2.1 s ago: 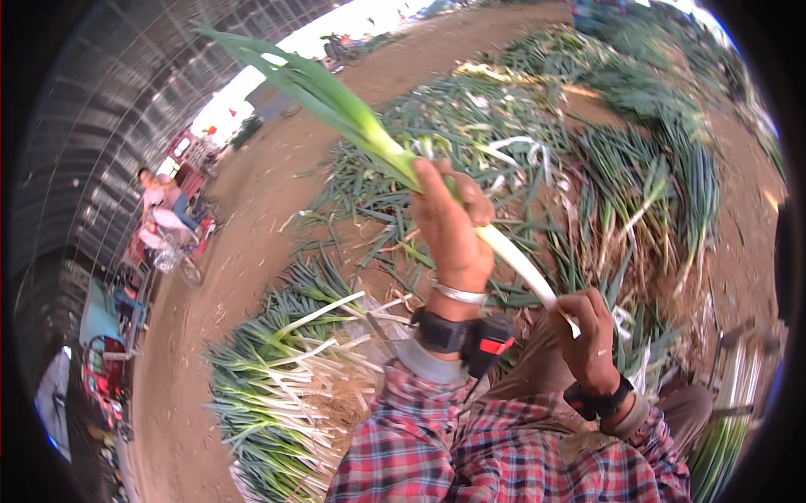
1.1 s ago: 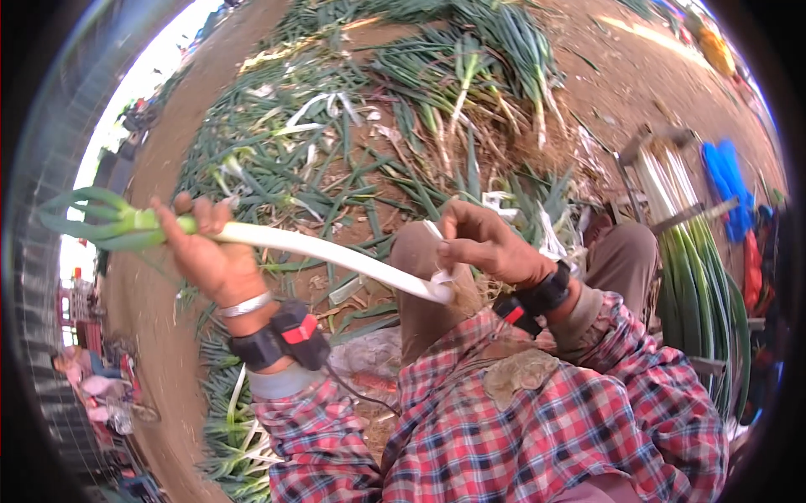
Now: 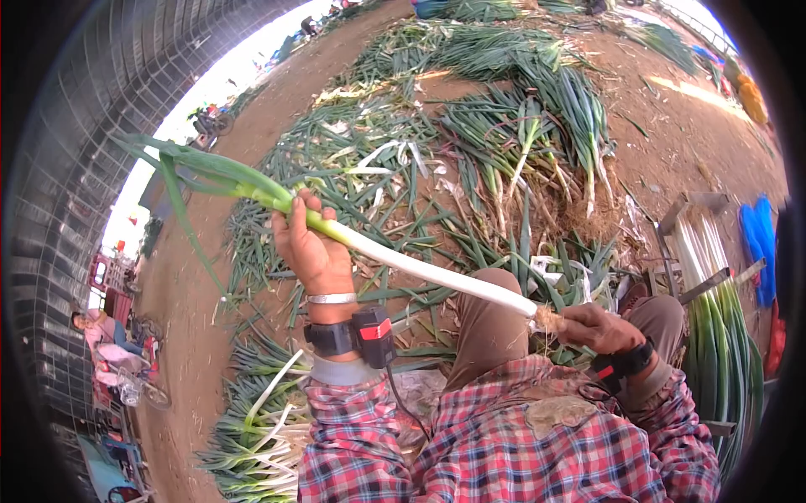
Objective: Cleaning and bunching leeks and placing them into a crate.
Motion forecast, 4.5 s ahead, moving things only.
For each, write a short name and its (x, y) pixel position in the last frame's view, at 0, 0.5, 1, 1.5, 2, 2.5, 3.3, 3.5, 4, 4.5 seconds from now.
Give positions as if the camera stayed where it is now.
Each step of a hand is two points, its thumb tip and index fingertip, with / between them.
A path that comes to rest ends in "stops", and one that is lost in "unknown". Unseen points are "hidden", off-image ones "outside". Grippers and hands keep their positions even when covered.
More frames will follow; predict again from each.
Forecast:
slender leek with curved white stem: (325, 226) (317, 223) (389, 216) (205, 382) hidden hidden hidden hidden hidden hidden
thick leek with fanned leaves: (528, 141) (528, 141) (528, 141) (528, 141) (528, 141) (528, 141) (531, 131) (541, 137) (481, 179) (409, 190)
left hand: (294, 196)/(288, 192) (274, 206)/(271, 213) (343, 207)/(358, 193) (237, 377)/(224, 375) (276, 451)/(278, 453) (407, 243)/(409, 243) (458, 235)/(460, 240) (464, 214)/(468, 220) (450, 194)/(481, 196) (403, 194)/(408, 180)
right hand: (560, 326)/(564, 337) (611, 300)/(605, 279) (616, 227)/(593, 208) (467, 304)/(458, 300) (553, 232)/(554, 237) (561, 222)/(558, 228) (517, 166)/(516, 171) (537, 190)/(533, 191) (518, 334)/(502, 337) (462, 255)/(459, 230)

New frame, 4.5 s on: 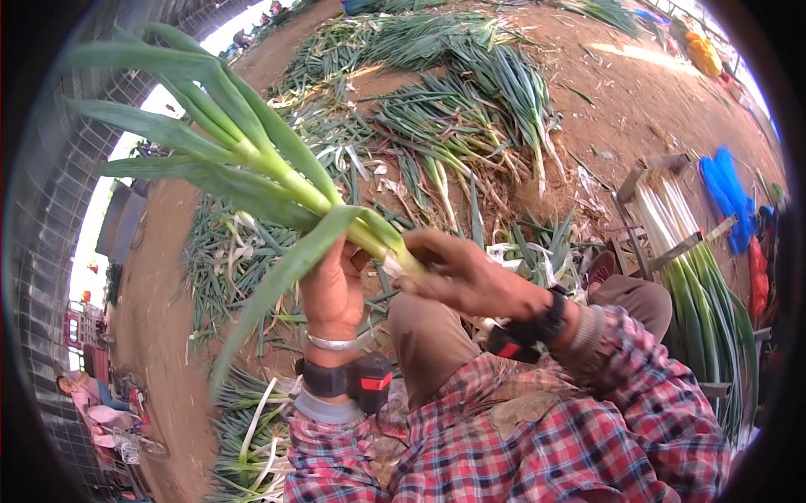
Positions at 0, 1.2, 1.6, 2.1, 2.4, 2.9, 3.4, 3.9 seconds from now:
thick leek with fanned leaves: (340, 220) (368, 226) (391, 191) (333, 213) (243, 249) (169, 287) (259, 284) (253, 288)
left hand: (334, 225)/(340, 205) (351, 226)/(343, 210) (352, 235)/(373, 235) (275, 153)/(326, 137) (175, 211)/(200, 197) (121, 263)/(135, 268) (204, 251)/(219, 258) (189, 268)/(205, 266)
right hand: (408, 285)/(402, 254) (444, 332)/(427, 311) (463, 306)/(468, 268) (439, 286)/(419, 280) (539, 340)/(535, 337) (569, 301)/(565, 281) (405, 317)/(404, 305) (430, 344)/(435, 335)

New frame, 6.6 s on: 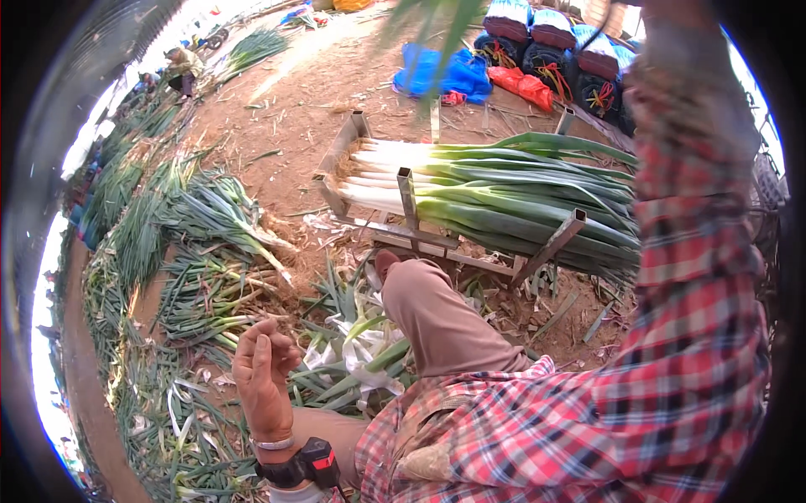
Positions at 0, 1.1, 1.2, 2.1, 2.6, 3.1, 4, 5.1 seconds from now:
thick leek with fanned leaves: (435, 25) (443, 168) (434, 170) hidden hidden hidden hidden hidden
long leek with yellow-green stalk: hidden hidden hidden (210, 291) (239, 275) (236, 305) (234, 452) (222, 478)
leek with dried brown outer leaf: hidden hidden hidden (223, 323) (223, 323) (241, 332) (230, 348) (230, 348)
left hand: (259, 336)/(269, 323) (299, 342)/(304, 341) (297, 349)/(304, 347) (268, 417)/(275, 414) (274, 439)/(278, 437) (265, 418)/(271, 417) (248, 443)/(246, 434) (185, 493)/(191, 484)

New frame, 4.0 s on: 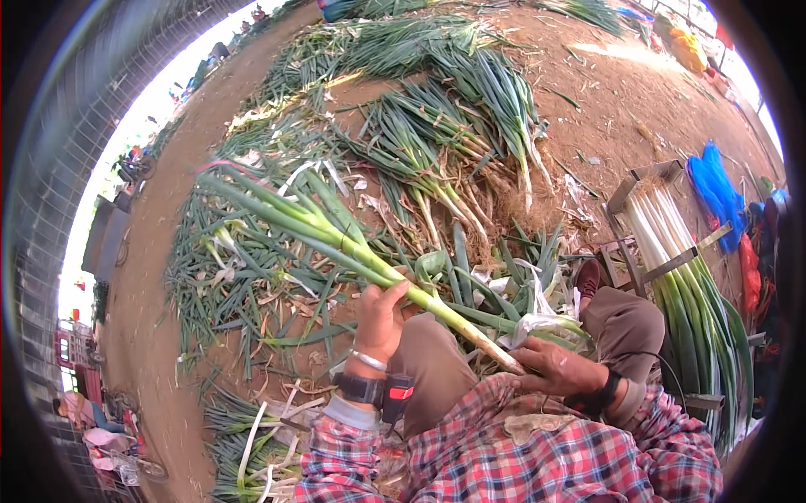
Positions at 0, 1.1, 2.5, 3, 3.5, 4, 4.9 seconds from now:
long leek with yellow-green stalk: (384, 274) (355, 286) (370, 259) (339, 255) (412, 230) (347, 268) (320, 271)
left hand: (405, 281)/(406, 272) (317, 266)/(338, 265) (343, 227)/(359, 235) (302, 244)/(332, 238) (366, 278)/(374, 275) (326, 228)/(355, 245) (271, 236)/(288, 212)
right hand: (518, 385)/(514, 361) (530, 333)/(535, 328) (468, 326)/(473, 307) (492, 339)/(491, 301) (478, 346)/(481, 334) (423, 342)/(436, 331) (532, 330)/(532, 338)

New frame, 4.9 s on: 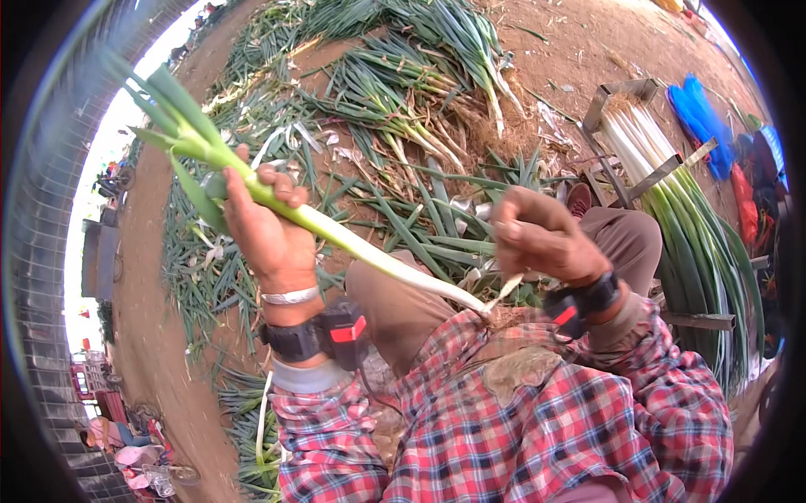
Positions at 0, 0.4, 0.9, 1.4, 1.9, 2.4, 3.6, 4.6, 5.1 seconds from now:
long leek with yellow-green stalk: (287, 207) (272, 209) (253, 240) (256, 240) (245, 237) (195, 281) (362, 251) (417, 246) (210, 476)
left hand: (227, 171)/(244, 148) (173, 203)/(204, 161) (194, 226)/(210, 186) (214, 213)/(220, 205) (193, 208)/(208, 192) (140, 272)/(155, 269) (250, 258)/(263, 235) (238, 275)/(247, 240) outside
right hand: (506, 228)/(509, 240) (388, 282)/(375, 245) (372, 281)/(372, 265) (366, 289)/(367, 277) (397, 336)/(402, 320) (625, 285)/(623, 271) (668, 234)/(661, 222) (734, 231)/(726, 215) (332, 433)/(315, 423)

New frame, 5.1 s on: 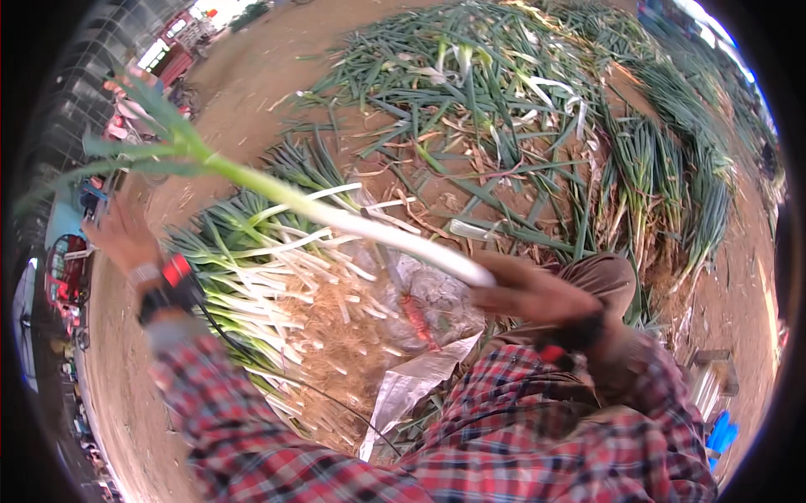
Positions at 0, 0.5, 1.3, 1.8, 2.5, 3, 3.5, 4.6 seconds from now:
leek with dried brown outer leaf: hidden hidden (648, 206) (658, 181) (676, 207) (655, 169) (712, 240) (687, 243)
left hand: (107, 226)/(102, 207) (291, 289)/(295, 298) (552, 227)/(552, 232) (573, 220)/(570, 227) (665, 191)/(666, 201) (681, 145)/(684, 173) (721, 228)/(713, 244) (678, 233)/(674, 209)
right hand: (474, 311)/(457, 284) (645, 297)/(638, 291) (627, 257)/(627, 258) (631, 225)/(621, 233) (669, 241)/(655, 241) (616, 339)/(617, 340) (691, 303)/(676, 296) (646, 308)/(659, 304)

